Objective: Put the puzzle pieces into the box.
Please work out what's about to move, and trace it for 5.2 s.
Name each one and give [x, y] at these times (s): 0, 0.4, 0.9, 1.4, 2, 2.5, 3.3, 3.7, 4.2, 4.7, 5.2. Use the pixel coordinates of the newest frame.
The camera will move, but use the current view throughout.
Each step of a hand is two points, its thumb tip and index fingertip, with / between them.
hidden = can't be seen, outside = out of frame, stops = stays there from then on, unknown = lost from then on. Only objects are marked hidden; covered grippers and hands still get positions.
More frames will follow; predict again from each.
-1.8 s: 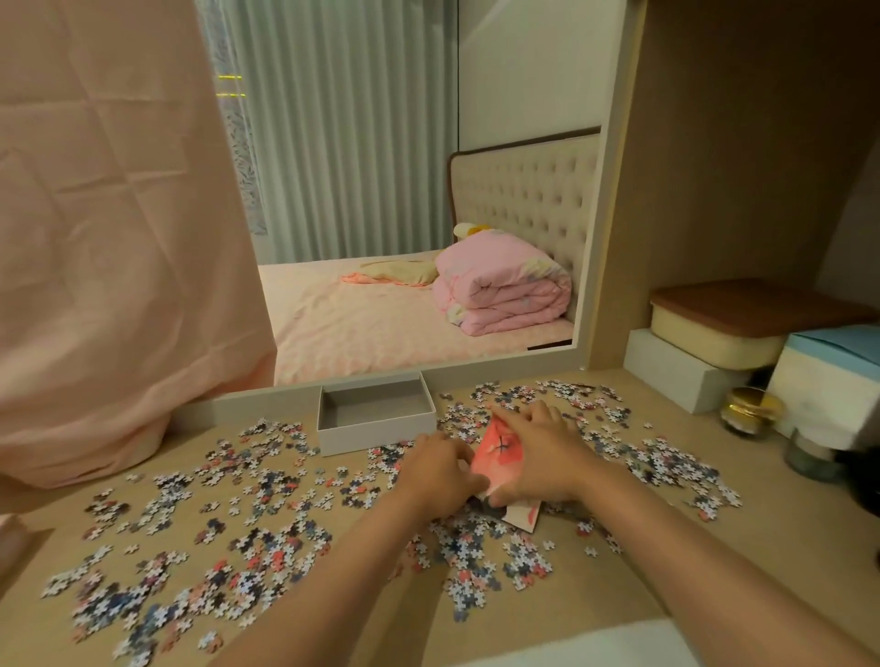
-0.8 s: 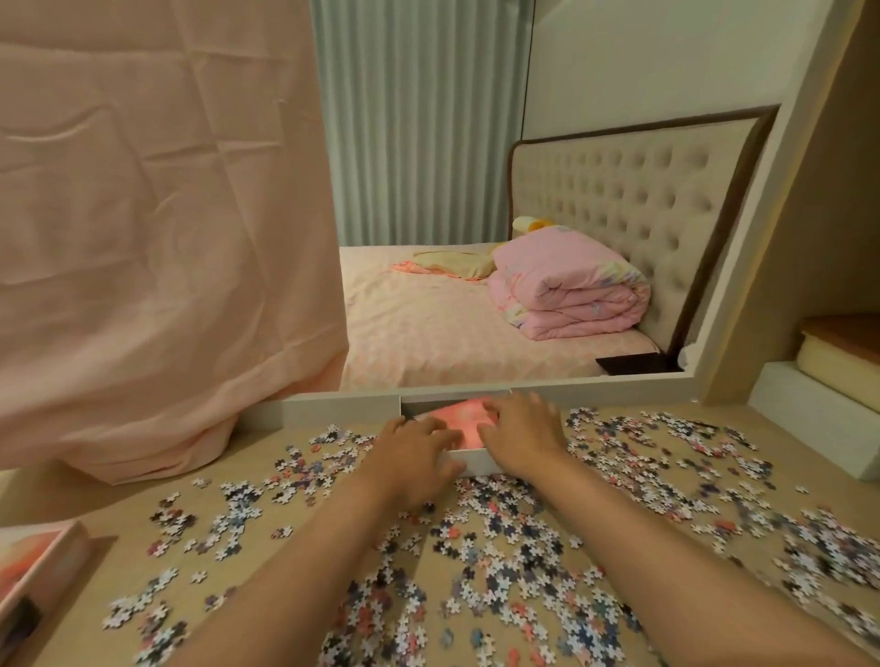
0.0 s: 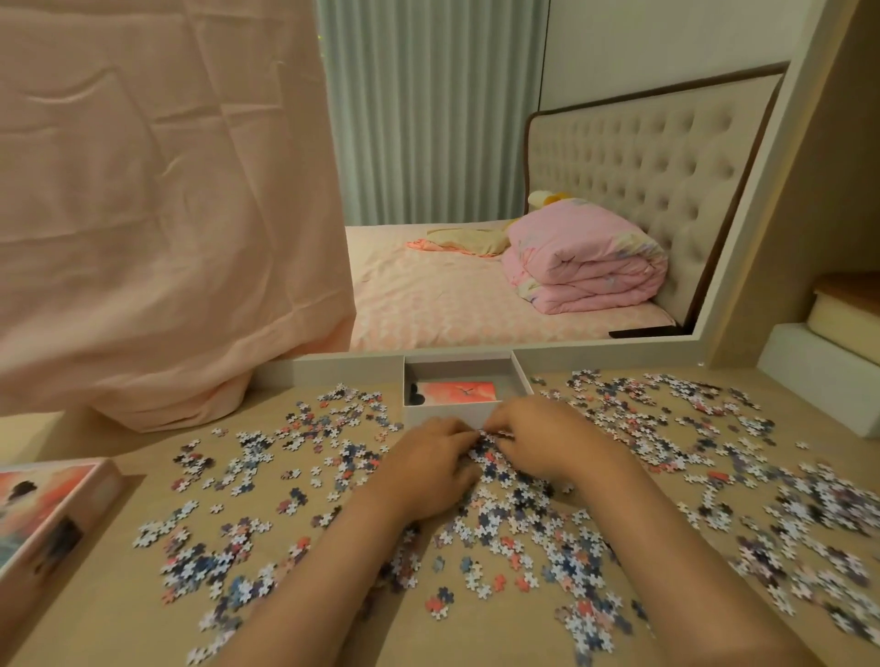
handful of puzzle pieces: [484, 446] [474, 456] [474, 451] [465, 390] [462, 399] [462, 399] hidden hidden hidden hidden hidden
handful of puzzle pieces: hidden hidden hidden hidden hidden [460, 466] [454, 476] [446, 475] [448, 392] [460, 398] hidden
left hand: [483, 458]/[485, 424] [478, 467]/[472, 427] [468, 465]/[476, 438] [448, 399]/[456, 388] [449, 378]/[451, 363] [461, 480]/[459, 441] [447, 492]/[445, 449] [442, 475]/[445, 462] [434, 392]/[437, 390] [446, 387]/[451, 376] [430, 433]/[440, 396]
right hand: [503, 437]/[477, 433] [489, 467]/[475, 432] [477, 462]/[471, 448] [477, 395]/[474, 389] [490, 368]/[467, 361] [485, 459]/[459, 442] [453, 493]/[463, 446] [449, 474]/[443, 472] [463, 390]/[460, 385] [476, 379]/[464, 377] [471, 422]/[450, 403]

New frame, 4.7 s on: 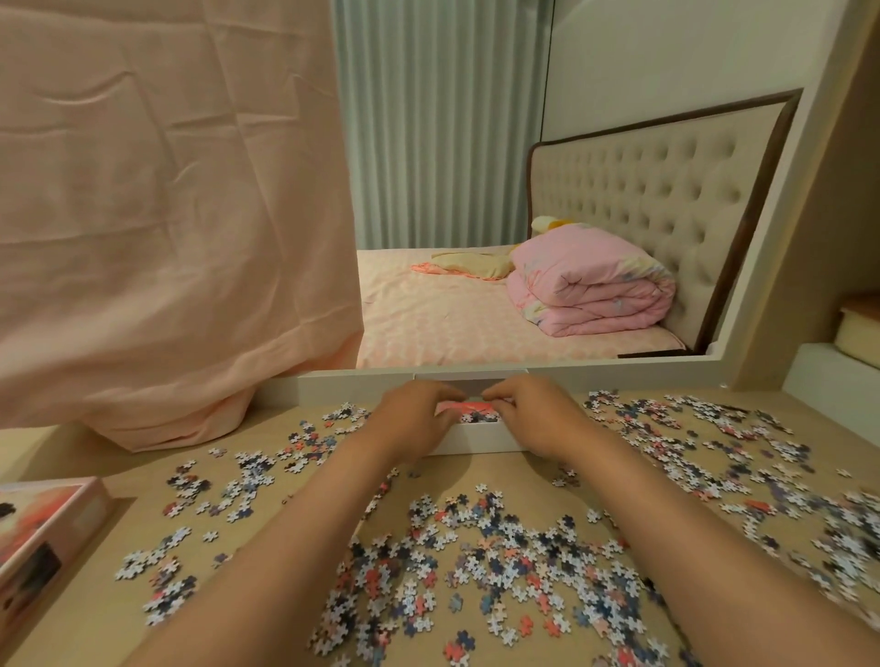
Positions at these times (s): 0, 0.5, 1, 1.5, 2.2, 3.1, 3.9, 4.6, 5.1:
handful of puzzle pieces: hidden [478, 515] [472, 527] [472, 523] [455, 508] [468, 434] hidden hidden hidden
handful of puzzle pieces: hidden hidden hidden hidden hidden hidden [348, 515] [385, 541] [388, 528]
left hand: [460, 404]/[465, 393] [445, 453]/[456, 414] [456, 532]/[470, 495] [462, 532]/[465, 497] [451, 520]/[446, 505] [444, 413]/[456, 400] [359, 538]/[355, 466] [366, 576]/[363, 500] [379, 533]/[386, 523]
right hand: [492, 397]/[478, 395] [489, 441]/[466, 421] [488, 527]/[457, 503] [461, 552]/[467, 485] [459, 518]/[455, 504] [488, 415]/[473, 411] [365, 534]/[351, 508] [392, 589]/[407, 491] [381, 551]/[392, 493]

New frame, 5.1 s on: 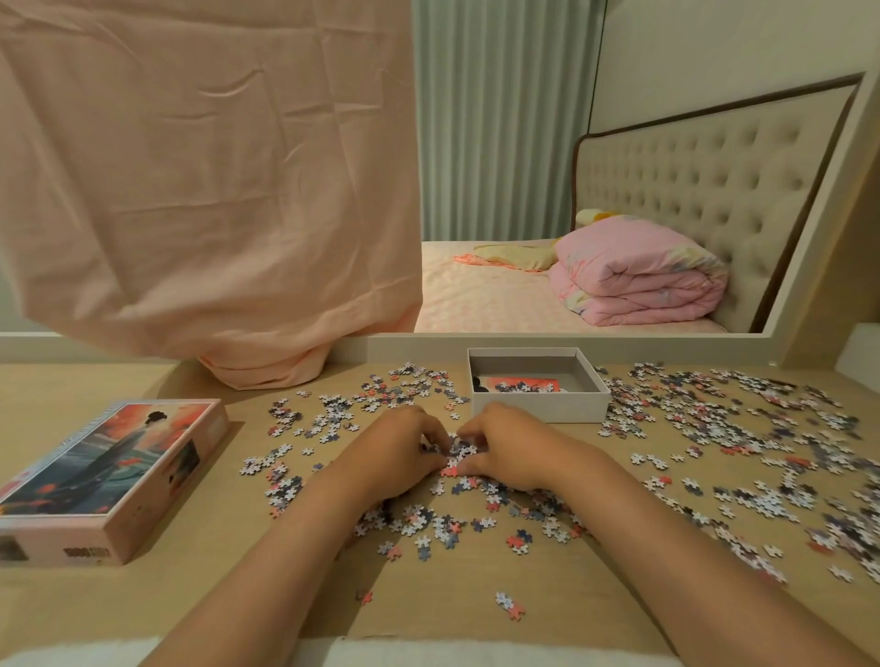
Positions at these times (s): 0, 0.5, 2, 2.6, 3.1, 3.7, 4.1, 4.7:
handful of puzzle pieces: [455, 452] [481, 419] hidden hidden hidden hidden hidden hidden
handful of puzzle pieces: hidden hidden [484, 451] [492, 469] [481, 460] [480, 444] [524, 347] [525, 387]
left hand: [447, 455]/[453, 449] [469, 418]/[472, 418] [473, 443]/[479, 427] [478, 489]/[476, 428] [476, 481]/[473, 433] [482, 455]/[475, 442] [510, 354]/[508, 348] [515, 380]/[512, 376]
right hand: [451, 467]/[456, 428] [502, 428]/[496, 423] [521, 434]/[496, 451] [526, 492]/[513, 437] [481, 488]/[491, 429] [495, 455]/[493, 448] [541, 353]/[537, 351] [534, 373]/[532, 374]

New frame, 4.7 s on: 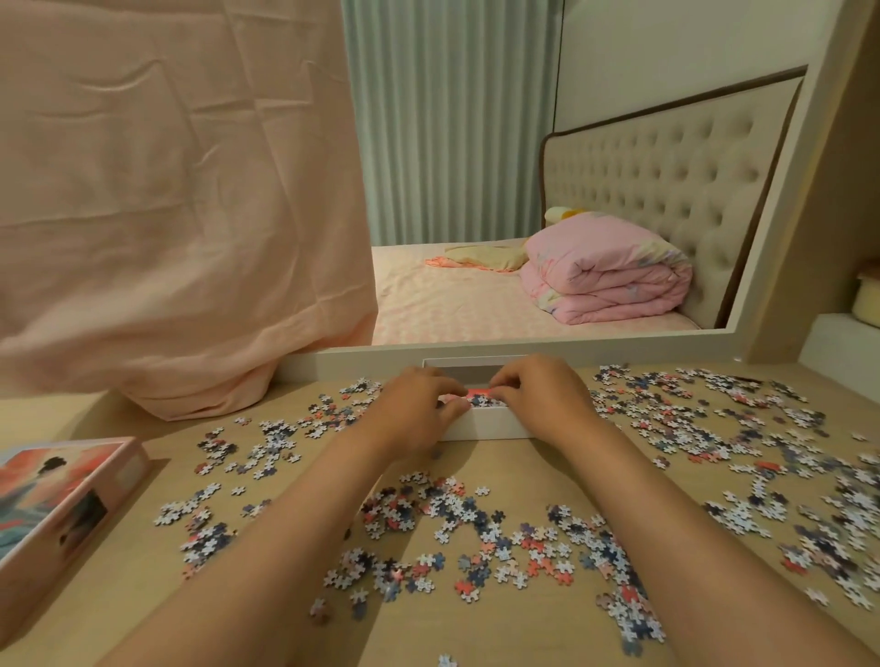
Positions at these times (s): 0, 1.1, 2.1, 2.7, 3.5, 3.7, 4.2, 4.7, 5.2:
handful of puzzle pieces: hidden [316, 427] [342, 478] [366, 472] [463, 400] hidden hidden hidden hidden
left hand: [468, 396]/[467, 390] [326, 437]/[321, 399] [334, 497]/[348, 461] [353, 475]/[359, 464] [450, 382]/[458, 353] [406, 413]/[410, 380] [373, 492]/[379, 458] [374, 512]/[379, 460] [371, 483]/[377, 466]
right hand: [489, 386]/[487, 387] [315, 421]/[319, 402] [334, 494]/[341, 452] [383, 486]/[382, 473] [477, 378]/[467, 377] [433, 372]/[418, 372] [395, 486]/[366, 460] [383, 516]/[389, 451] [390, 490]/[390, 472]

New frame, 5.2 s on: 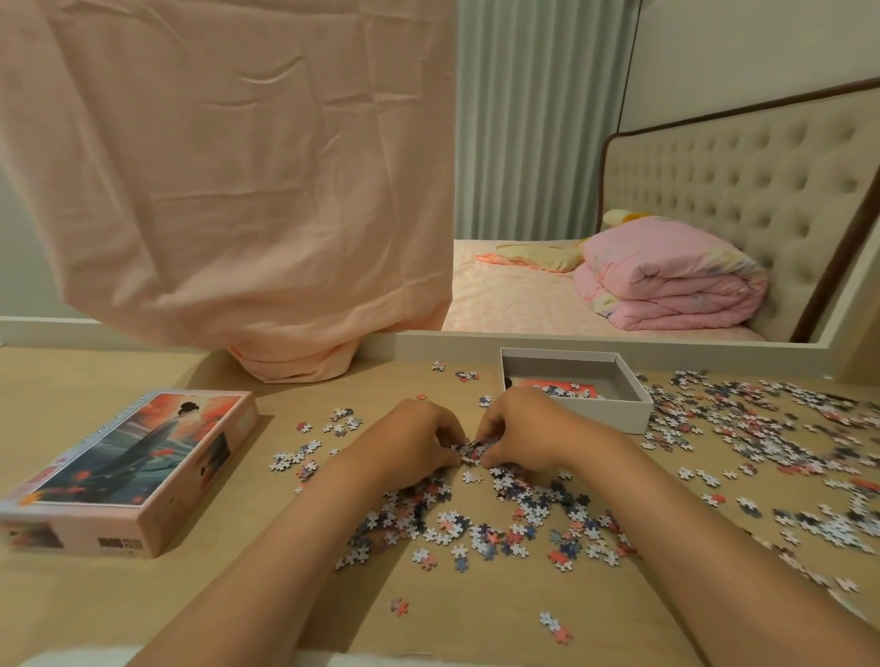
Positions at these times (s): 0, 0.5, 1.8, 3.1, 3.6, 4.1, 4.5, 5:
handful of puzzle pieces: [470, 451] [539, 359] hidden hidden hidden hidden hidden hidden
handful of puzzle pieces: hidden hidden hidden [431, 416] [403, 436] [465, 468] [480, 467] [494, 463]
left hand: [461, 455]/[466, 441] [522, 357]/[525, 355] [394, 431]/[363, 396] [420, 423]/[422, 386] [376, 435]/[356, 400] [468, 467]/[462, 423] [471, 482]/[455, 419] [495, 461]/[494, 426]
right hand: [478, 463]/[477, 448] [556, 373]/[553, 361] [423, 429]/[439, 385] [436, 421]/[436, 430] [416, 435]/[416, 401] [480, 453]/[450, 442] [509, 479]/[506, 430] [504, 475]/[498, 439]

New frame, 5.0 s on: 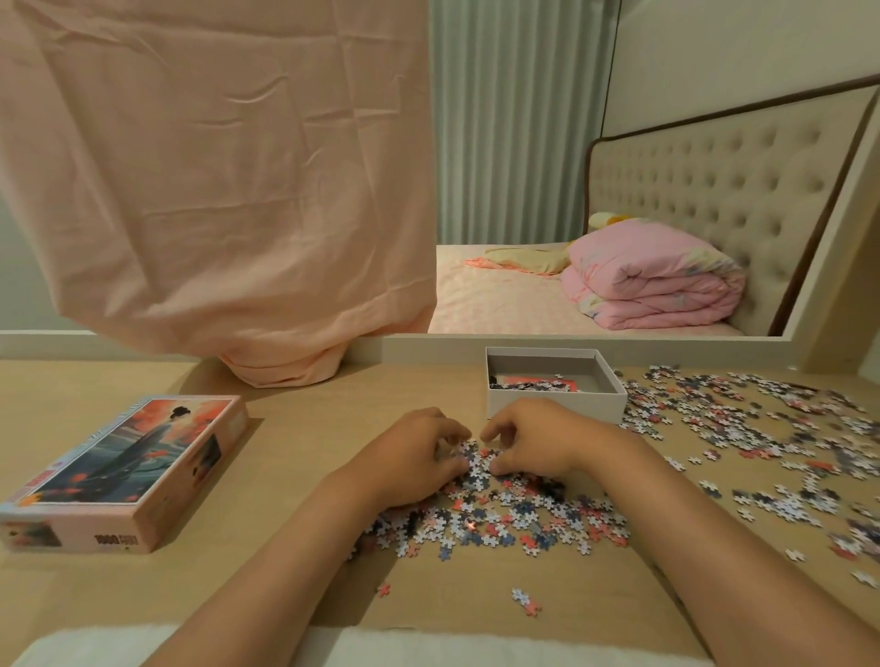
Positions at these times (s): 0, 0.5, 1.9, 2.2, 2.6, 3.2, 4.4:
handful of puzzle pieces: [474, 457] [483, 462] [516, 395] hidden hidden hidden hidden
handful of puzzle pieces: hidden hidden [514, 469] [519, 466] [510, 476] [510, 476] [506, 392]
left hand: [474, 454]/[474, 421] [477, 455]/[486, 452] [496, 406]/[502, 378] [513, 465]/[512, 438] [517, 504]/[503, 431] [511, 475]/[511, 456] [503, 388]/[507, 380]
right hand: [483, 467]/[478, 434] [487, 471]/[488, 457] [549, 382]/[527, 383] [551, 448]/[520, 442] [527, 494]/[520, 434] [512, 478]/[508, 472] [523, 391]/[512, 396]

